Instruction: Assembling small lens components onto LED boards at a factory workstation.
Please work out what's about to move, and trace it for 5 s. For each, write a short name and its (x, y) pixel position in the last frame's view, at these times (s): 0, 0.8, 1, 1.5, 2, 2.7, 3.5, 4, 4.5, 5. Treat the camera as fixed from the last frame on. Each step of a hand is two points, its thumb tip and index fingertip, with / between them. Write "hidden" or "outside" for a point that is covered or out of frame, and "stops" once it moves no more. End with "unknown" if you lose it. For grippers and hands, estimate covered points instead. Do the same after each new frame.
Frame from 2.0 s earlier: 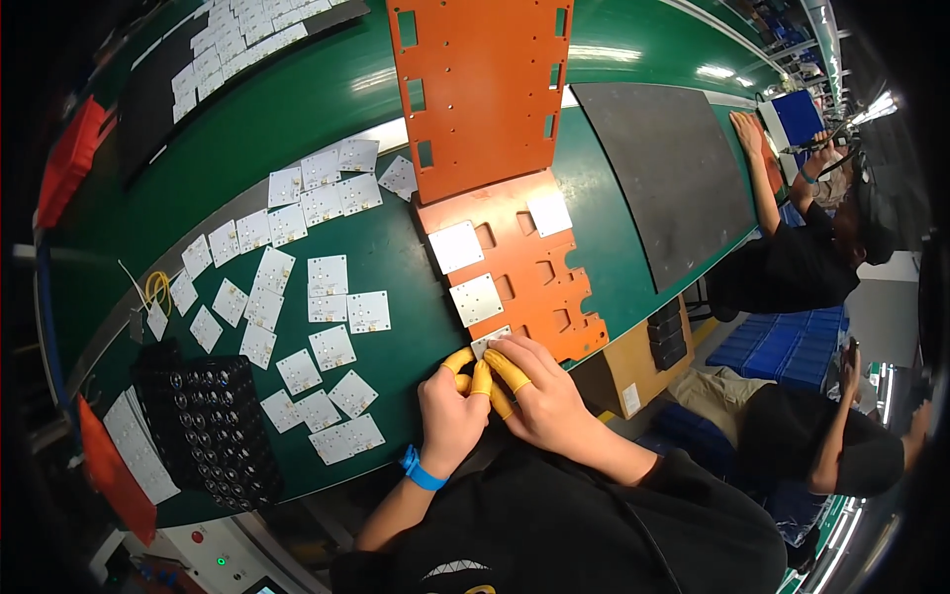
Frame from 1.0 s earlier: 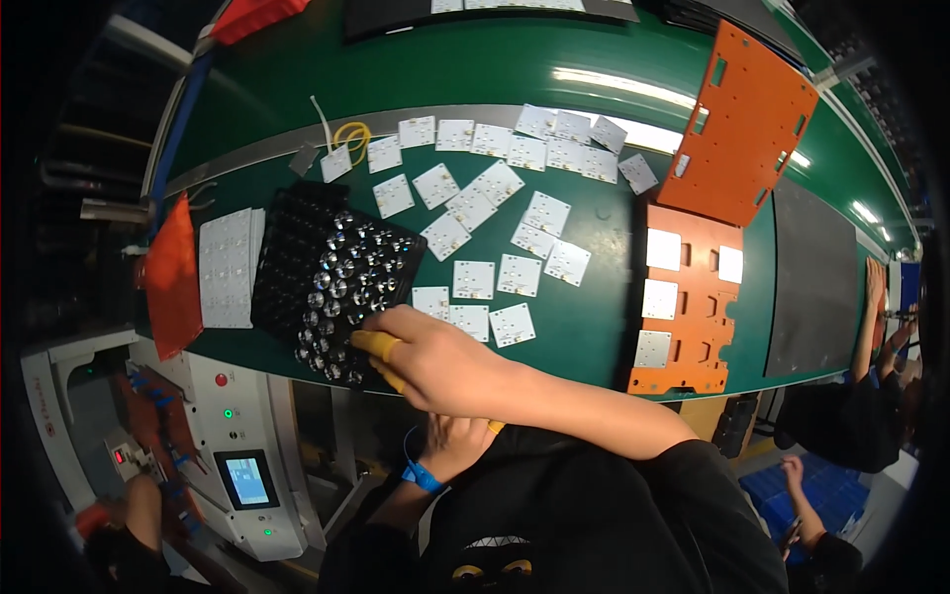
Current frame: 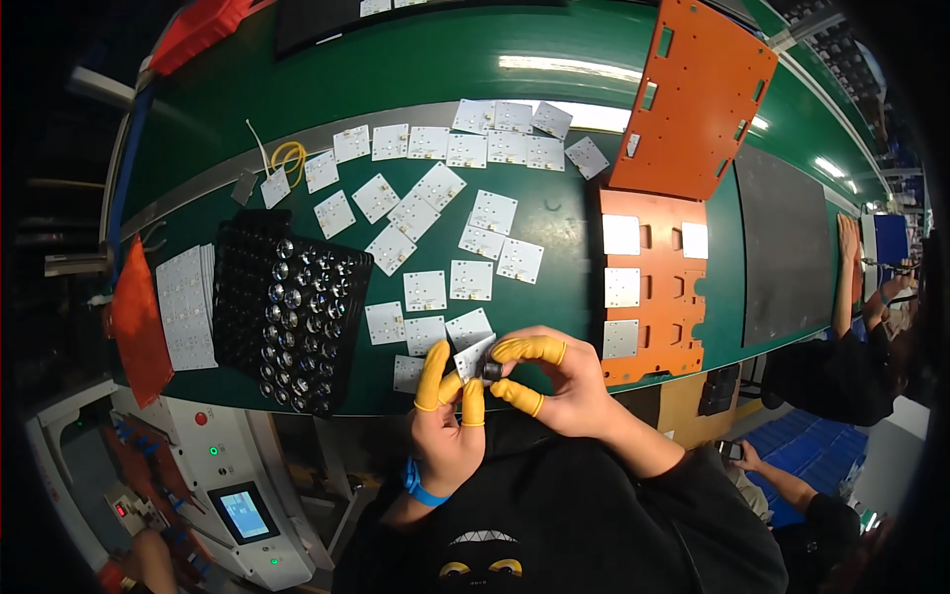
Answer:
white square LED board: (473, 358) (537, 355) (540, 351) (546, 382) (591, 349) (683, 289) (680, 284) (685, 287) (696, 288) (696, 288)
white square LED board: (408, 374) (408, 374) (408, 374) (408, 374) (408, 374) (414, 386) (505, 373) (518, 363) (554, 340) (562, 339)
small black round lens: (493, 370) (543, 364) (547, 360) hidden hidden hidden hidden hidden hidden hidden
left hand: (475, 386)/(445, 347) (524, 380)/(521, 350) (539, 380)/(533, 350) (529, 397)/(550, 383) (516, 378)/(516, 362) (439, 413)/(417, 386) (502, 384)/(512, 376) (505, 382)/(525, 371) (531, 371)/(541, 346) (562, 372)/(558, 351)
right hand: (502, 389)/(499, 355) (546, 380)/(557, 351) (550, 379)/(558, 350) (558, 394)/(546, 372) (618, 347)/(613, 337) (693, 293)/(688, 295) (693, 290)/(691, 286) (691, 280)/(711, 262) (373, 398)/(357, 362) (329, 402)/(324, 391)

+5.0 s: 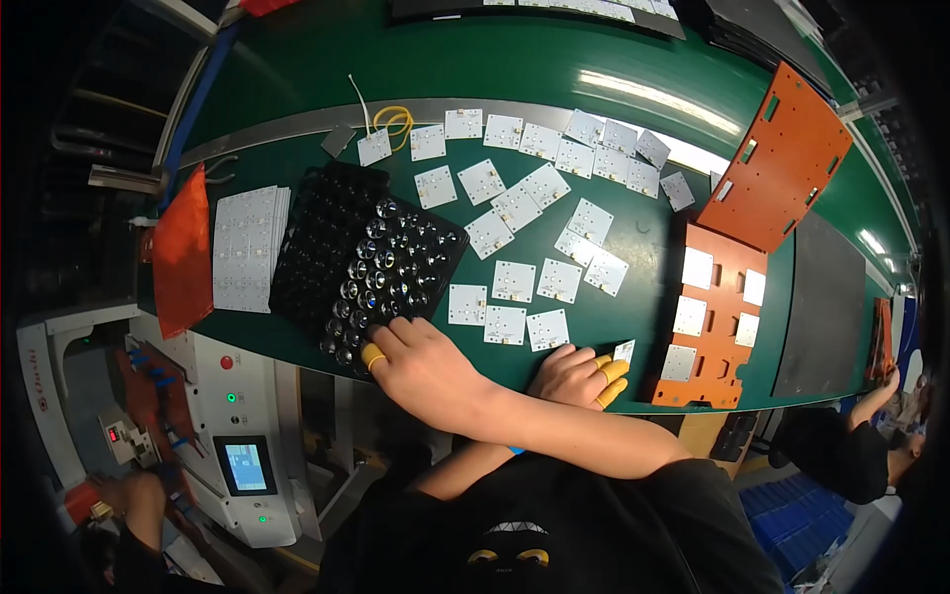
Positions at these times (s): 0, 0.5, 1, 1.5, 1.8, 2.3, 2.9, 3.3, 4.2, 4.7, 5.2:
white square LED board: (623, 353) (622, 356) (583, 336) (599, 338) (604, 340) (597, 355) (612, 375) (688, 373) (733, 370) (733, 370) hidden
left hand: (616, 385)/(617, 364) (608, 381)/(613, 367) (570, 358)/(557, 315) (584, 362)/(582, 336) (585, 360)/(586, 336) (582, 370)/(582, 350) (599, 391)/(605, 382) (604, 387)/(622, 382) (619, 378)/(631, 370) (621, 370)/(636, 365) (615, 364)/(626, 357)
right hand: (389, 372)/(385, 360) (387, 388)/(378, 362) (603, 375)/(617, 344) (601, 377)/(612, 345) (607, 373)/(610, 342) (624, 352)/(601, 352) (622, 372)/(607, 381) (702, 379)/(696, 373) (762, 334)/(771, 316) (856, 250)/(825, 241) (797, 397)/(778, 381)

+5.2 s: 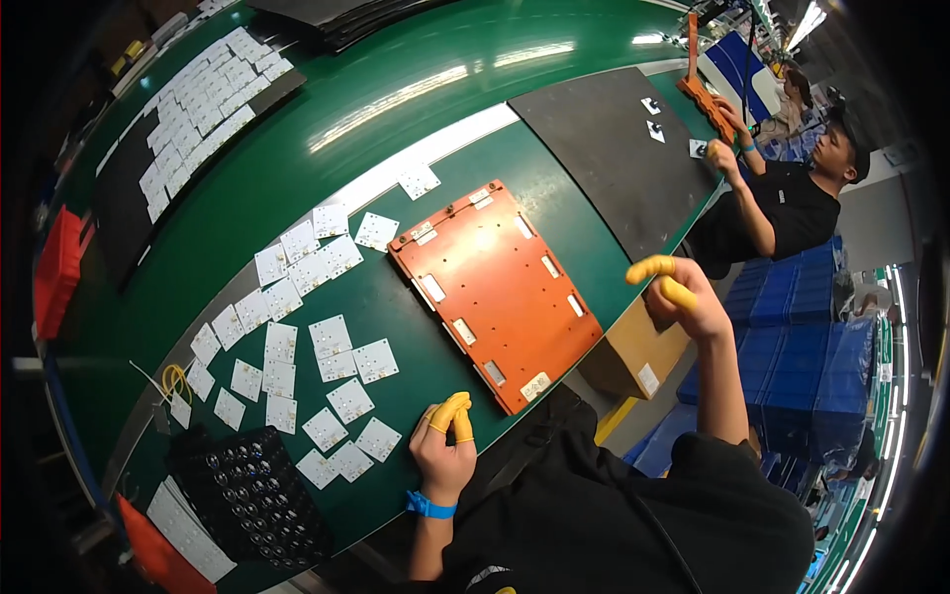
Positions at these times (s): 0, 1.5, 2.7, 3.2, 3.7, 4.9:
orange hinged fixture: (494, 294) (576, 341) (756, 245) (695, 118) stops
orange hinged fixture: (708, 108) (708, 108) (708, 108) (648, 200) (607, 234) (533, 277)
white square LED board: (376, 232) (376, 232) (376, 232) (376, 232) (376, 232) (480, 447)
left hand: (459, 408)/(461, 397) (471, 401)/(476, 389) (489, 351)/(495, 336) (490, 351)/(496, 337) (490, 345)/(492, 326) (494, 463)/(488, 451)
right hand: (650, 277)/(623, 275) (602, 332)/(596, 326) (774, 255)/(761, 241) (671, 174)/(677, 169) (623, 201)/(640, 207) (302, 464)/(275, 454)

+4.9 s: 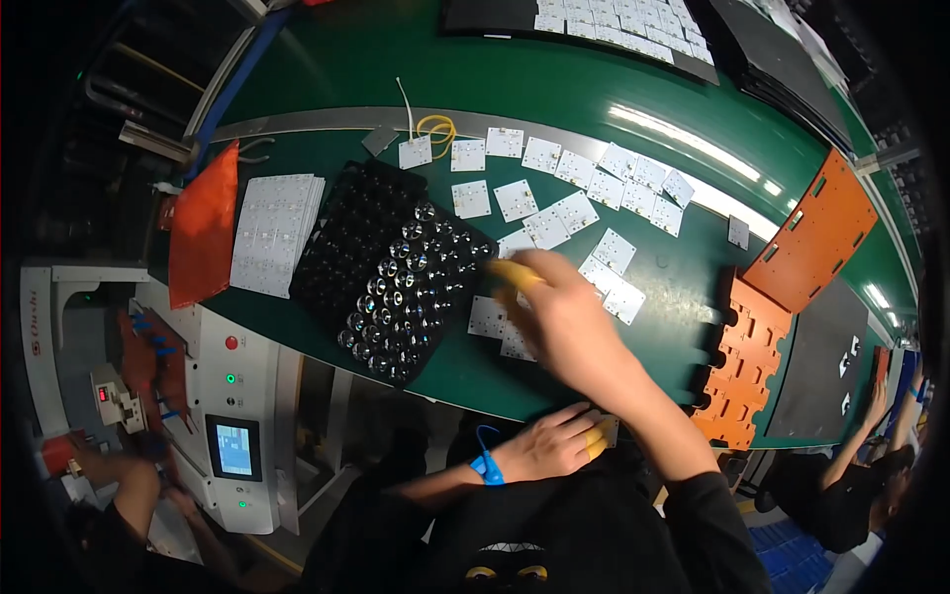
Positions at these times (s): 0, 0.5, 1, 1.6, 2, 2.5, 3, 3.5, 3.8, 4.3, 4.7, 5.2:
white square LED board: (606, 431) (536, 410) (608, 357) (671, 366) (668, 372) (680, 369) (676, 370) (675, 376) (666, 376) (672, 369) (675, 368) (716, 345)
small black round lens: hidden hidden (632, 372) (658, 385) (660, 383) (667, 385) (667, 384) (665, 386) (656, 384) (664, 370) (663, 369) hidden
left hand: (587, 451)/(593, 438) (529, 426)/(526, 403) (591, 378)/(582, 336) (649, 394)/(655, 354) (651, 391)/(652, 366) (661, 404)/(667, 359) (660, 401)/(659, 359) (659, 397)/(661, 365) (651, 397)/(650, 369) (659, 382)/(659, 347) (644, 367)/(645, 346) (694, 350)/(691, 348)
right hand: (509, 301)/(500, 269) (439, 280)/(424, 261) (626, 391)/(642, 360) (659, 397)/(665, 368) (679, 388)/(666, 376) (676, 399)/(674, 373) (682, 399)/(679, 370) (677, 393)/(669, 374) (673, 390)/(660, 380) (671, 385)/(671, 362) (667, 384)/(675, 361) (719, 369)/(741, 348)

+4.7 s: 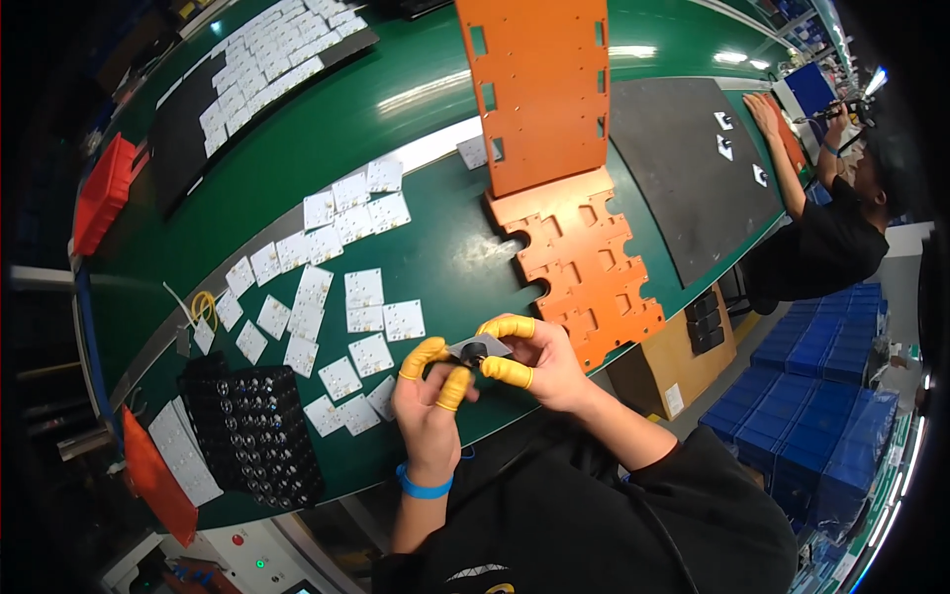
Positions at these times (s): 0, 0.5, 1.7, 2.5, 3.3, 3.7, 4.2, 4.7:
orange hinged fixture: (580, 261) (580, 261) (537, 296) stops
white square LED board: (479, 349) (519, 285) (477, 270) stops
white square LED board: (404, 319) (404, 319) (395, 321) (387, 376) (380, 436) (388, 402) (437, 411) (468, 443)
small black round lens: hidden hidden hidden hidden (351, 395) (405, 406) (447, 427) (478, 454)
left hand: (457, 367)/(448, 346) (508, 302)/(511, 298) (457, 309)/(425, 286) (499, 439)/(499, 420) (399, 457)/(372, 439) (402, 424)/(366, 401) (446, 430)/(420, 408) (476, 453)/(458, 432)
right hand: (484, 368)/(478, 342) (551, 296)/(552, 262) (571, 257)/(592, 236) (288, 461)/(255, 450) (354, 413)/(332, 390) (421, 421)/(409, 392) (452, 444)/(449, 415) (485, 473)/(490, 447)

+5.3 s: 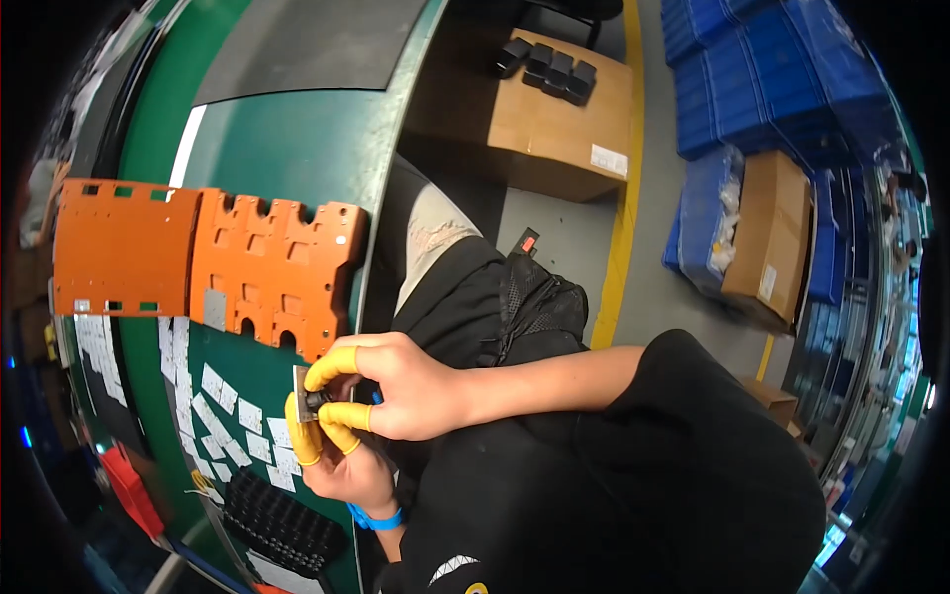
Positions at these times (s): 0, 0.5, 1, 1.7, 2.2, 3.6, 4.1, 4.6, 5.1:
white square LED board: (300, 394) (332, 373) (379, 325) (403, 301) (398, 328) (302, 386) (293, 442) (312, 442) (303, 404)
small black round lens: (315, 399) (342, 384) (370, 356) (411, 317) (412, 340) (310, 391) (298, 445) (317, 446) (308, 411)
left hand: (328, 414)/(295, 391) (351, 398)/(318, 369) (392, 362)/(351, 333) (418, 339)/(383, 306) (428, 358)/(384, 321) (330, 399)/(293, 400) (322, 454)/(295, 441) (330, 453)/(307, 443) (331, 426)/(295, 416)
right hand: (335, 413)/(315, 383) (365, 385)/(359, 367) (416, 335)/(408, 324) (435, 310)/(414, 307) (435, 340)/(414, 328) (319, 396)/(303, 372) (306, 459)/(282, 443) (323, 450)/(306, 435) (324, 416)/(301, 401)

